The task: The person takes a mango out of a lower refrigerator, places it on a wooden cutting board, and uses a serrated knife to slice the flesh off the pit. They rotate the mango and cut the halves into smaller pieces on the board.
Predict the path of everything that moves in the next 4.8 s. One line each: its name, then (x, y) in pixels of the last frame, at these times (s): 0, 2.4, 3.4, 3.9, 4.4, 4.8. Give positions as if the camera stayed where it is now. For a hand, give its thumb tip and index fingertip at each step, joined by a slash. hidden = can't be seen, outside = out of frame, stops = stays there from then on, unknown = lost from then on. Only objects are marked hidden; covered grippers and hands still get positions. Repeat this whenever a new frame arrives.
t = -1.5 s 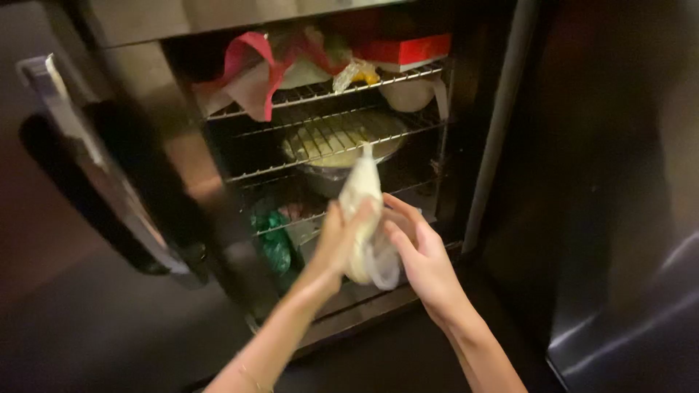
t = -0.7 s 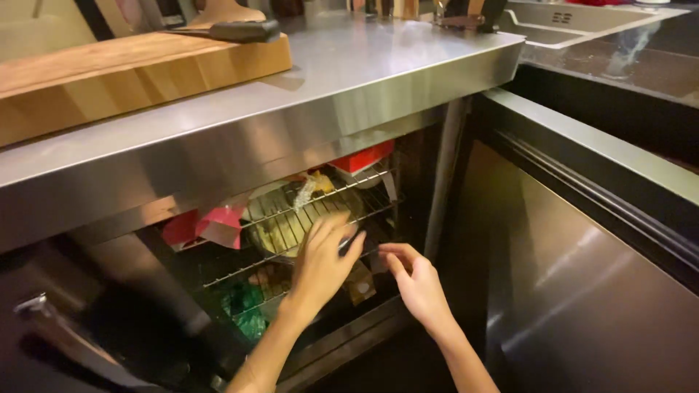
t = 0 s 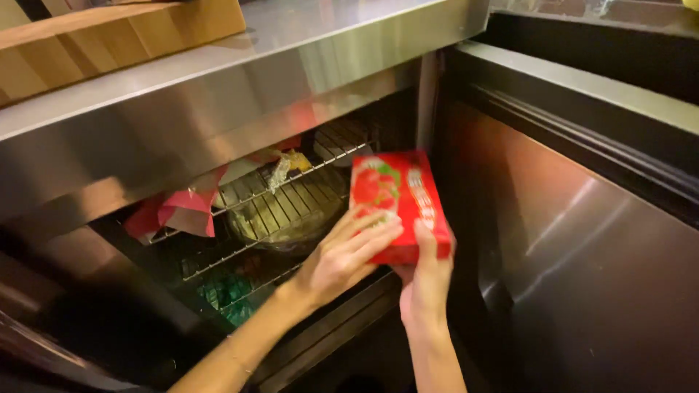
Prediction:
red strawberry box: (400, 207) hidden (313, 114) hidden hidden hidden
stainless steel refrigerator door: (590, 229) (590, 229) (572, 204) (423, 98) outside outside
yellow mango: hidden (322, 142) (382, 231) (203, 96) outside outside
serrated knife with black handle: (185, 4) (185, 4) (185, 4) (185, 4) (185, 4) (178, 32)
left hand: (384, 256)/(400, 223) (309, 151)/(315, 147) (327, 241)/(373, 214) unknown

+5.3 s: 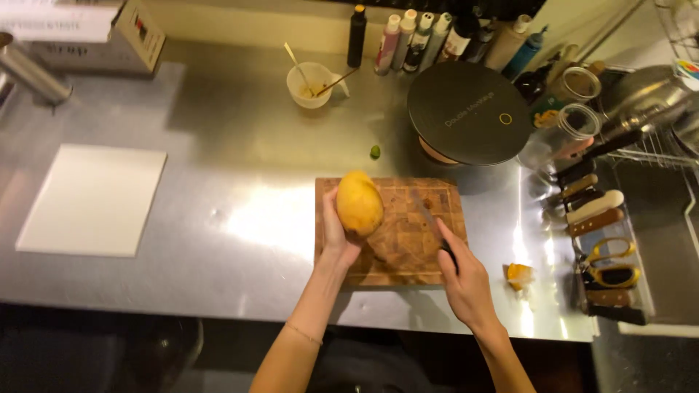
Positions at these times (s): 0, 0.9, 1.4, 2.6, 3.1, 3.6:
yellow mango: (359, 204) (362, 194) (364, 192) (354, 185) (363, 190) (358, 185)
serrated knife with black handle: (437, 231) (383, 234) (361, 222) (398, 217) (382, 211) (401, 216)
left hand: (333, 188)/(362, 183) (330, 184)/(360, 175) (331, 185)/(357, 175) (325, 170)/(352, 170) (338, 175)/(359, 174) (326, 169)/(356, 166)
right hand: (442, 249)/(446, 220) (415, 246)/(412, 209) (388, 233)/(390, 191) (415, 228)/(418, 196) (395, 220)/(395, 186) (416, 228)/(416, 191)

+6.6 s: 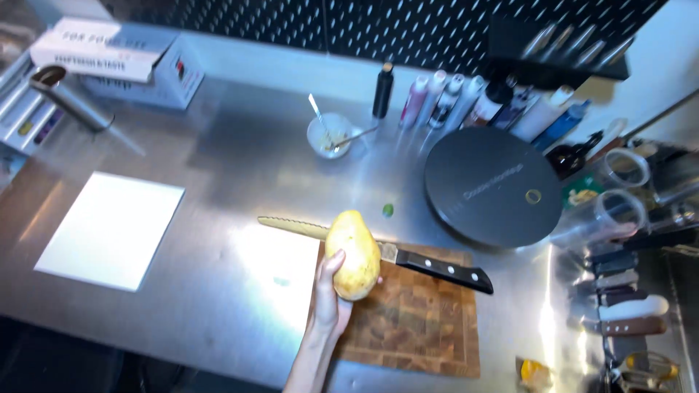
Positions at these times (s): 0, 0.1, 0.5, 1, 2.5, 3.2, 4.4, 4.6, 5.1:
yellow mango: (353, 255) (329, 272) (269, 314) (281, 289) (296, 274) (331, 276) (314, 249) (320, 250) (300, 257)
serrated knife with black handle: (380, 251) (359, 269) (297, 309) (307, 291) (318, 271) (363, 276) (433, 254) (421, 259) (332, 239)
wooden cutting board: (399, 309) (399, 309) (407, 316) (338, 266) (338, 273) stops
mango half: hidden hidden hidden hidden hidden hidden (405, 278) (388, 287) (388, 287)
left hand: (336, 254)/(355, 240) (312, 271)/(336, 255) (250, 312)/(277, 288) (267, 290)/(290, 274) (287, 277)/(301, 254) (324, 270)/(341, 264) (298, 243)/(318, 240) (303, 247)/(315, 237) (293, 243)/(297, 238)

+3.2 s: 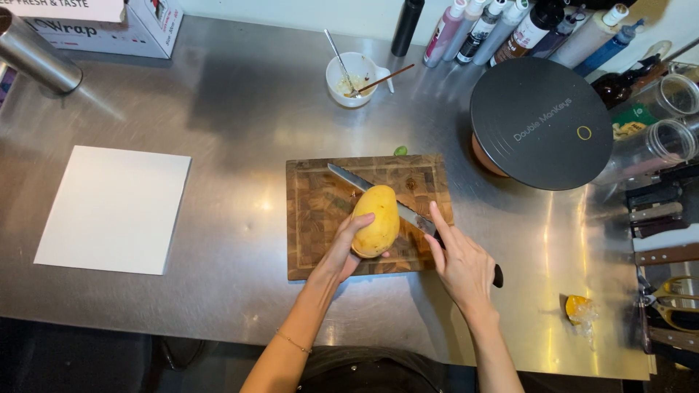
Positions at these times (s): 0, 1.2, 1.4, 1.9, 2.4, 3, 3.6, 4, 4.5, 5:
yellow mango: (375, 221) (351, 193) (363, 195) (342, 204) (332, 213) (333, 214) (334, 214) (334, 215) (332, 213) (344, 217)
serrated knife with black handle: (413, 217) (473, 188) (470, 194) (383, 181) (329, 250) (330, 253) (331, 254) (331, 255) (350, 254) (344, 241)
mango half: hidden (451, 215) (440, 233) stops
left hand: (369, 215)/(381, 207) (337, 188)/(352, 183) (349, 193)/(351, 181) (336, 189)/(331, 183) (307, 195)/(352, 198) (309, 192)/(349, 194) (309, 194)/(347, 192) (308, 197)/(340, 185) (300, 195)/(333, 175) (311, 197)/(332, 172)
right hand: (428, 237)/(435, 204) (469, 222)/(474, 224) (439, 224)/(425, 224) (379, 238)/(369, 217) (366, 270)/(364, 232) (365, 273)/(365, 231) (367, 276)/(365, 231) (366, 277)/(364, 231) (378, 276)/(379, 231) (375, 268)/(377, 224)

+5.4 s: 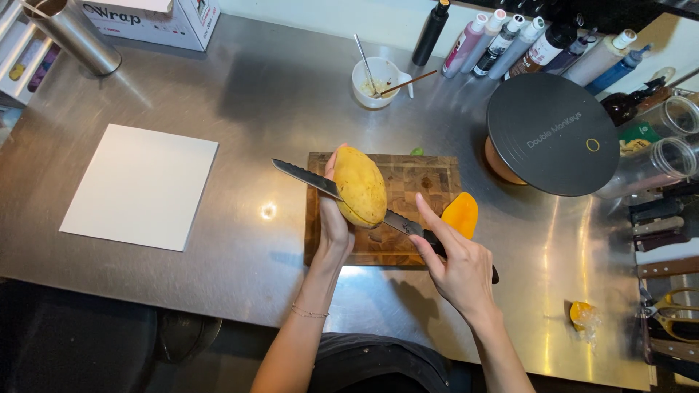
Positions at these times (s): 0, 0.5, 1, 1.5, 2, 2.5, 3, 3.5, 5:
yellow mango: (360, 187) (362, 189) (369, 198) (382, 211) (376, 204) (401, 207) (395, 219) (388, 224) (435, 164)
serrated knife with black handle: (388, 217) (404, 219) (414, 219) (420, 220) (420, 210) (422, 197) (431, 210) (435, 224) (481, 205)
left hand: (330, 170)/(346, 147) (329, 168)/(354, 145) (340, 180)/(367, 150) (359, 190)/(392, 162) (350, 182)/(388, 165) (364, 188)/(415, 188) (361, 215)/(423, 214) (351, 203)/(409, 218) (436, 178)/(421, 143)
right hand: (409, 239)/(418, 200) (425, 243)/(432, 204) (438, 245)/(445, 205) (442, 244)/(448, 204) (441, 235)/(456, 195) (444, 221)/(462, 180) (451, 236)/(476, 198) (467, 248)/(496, 212) (485, 235)/(472, 224)

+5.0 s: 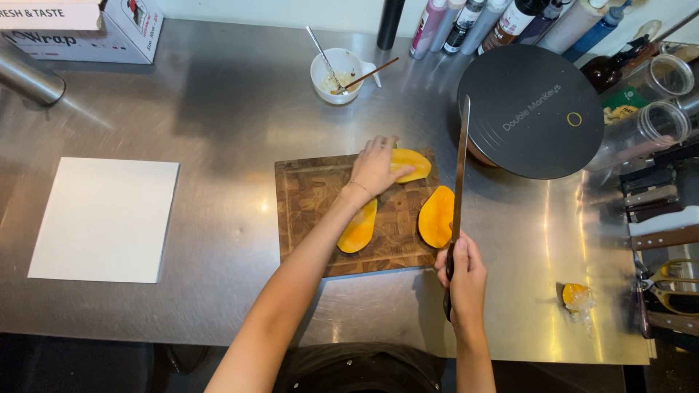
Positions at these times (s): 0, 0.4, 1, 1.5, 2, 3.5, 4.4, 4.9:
serrated knife with black handle: (457, 207) (406, 201) (330, 246) (313, 257) (313, 253) (309, 246) (325, 227) (335, 205)
mango half: (358, 227) (366, 227) (349, 231) (332, 241) (329, 250) (327, 275) (339, 289) (355, 290)
left hand: (410, 178)/(391, 142) (370, 218)/(358, 204) (332, 191)/(349, 204) (322, 199)/(334, 210) (325, 202)/(334, 212) (309, 208)/(360, 204) (341, 224)/(377, 214) (361, 234)/(381, 239)
right hand: (463, 241)/(449, 227) (411, 239)/(400, 230) (365, 279)/(372, 245) (353, 287)/(351, 255) (355, 286)/(355, 257) (362, 284)/(356, 249) (374, 268)/(369, 232) (381, 249)/(378, 213)

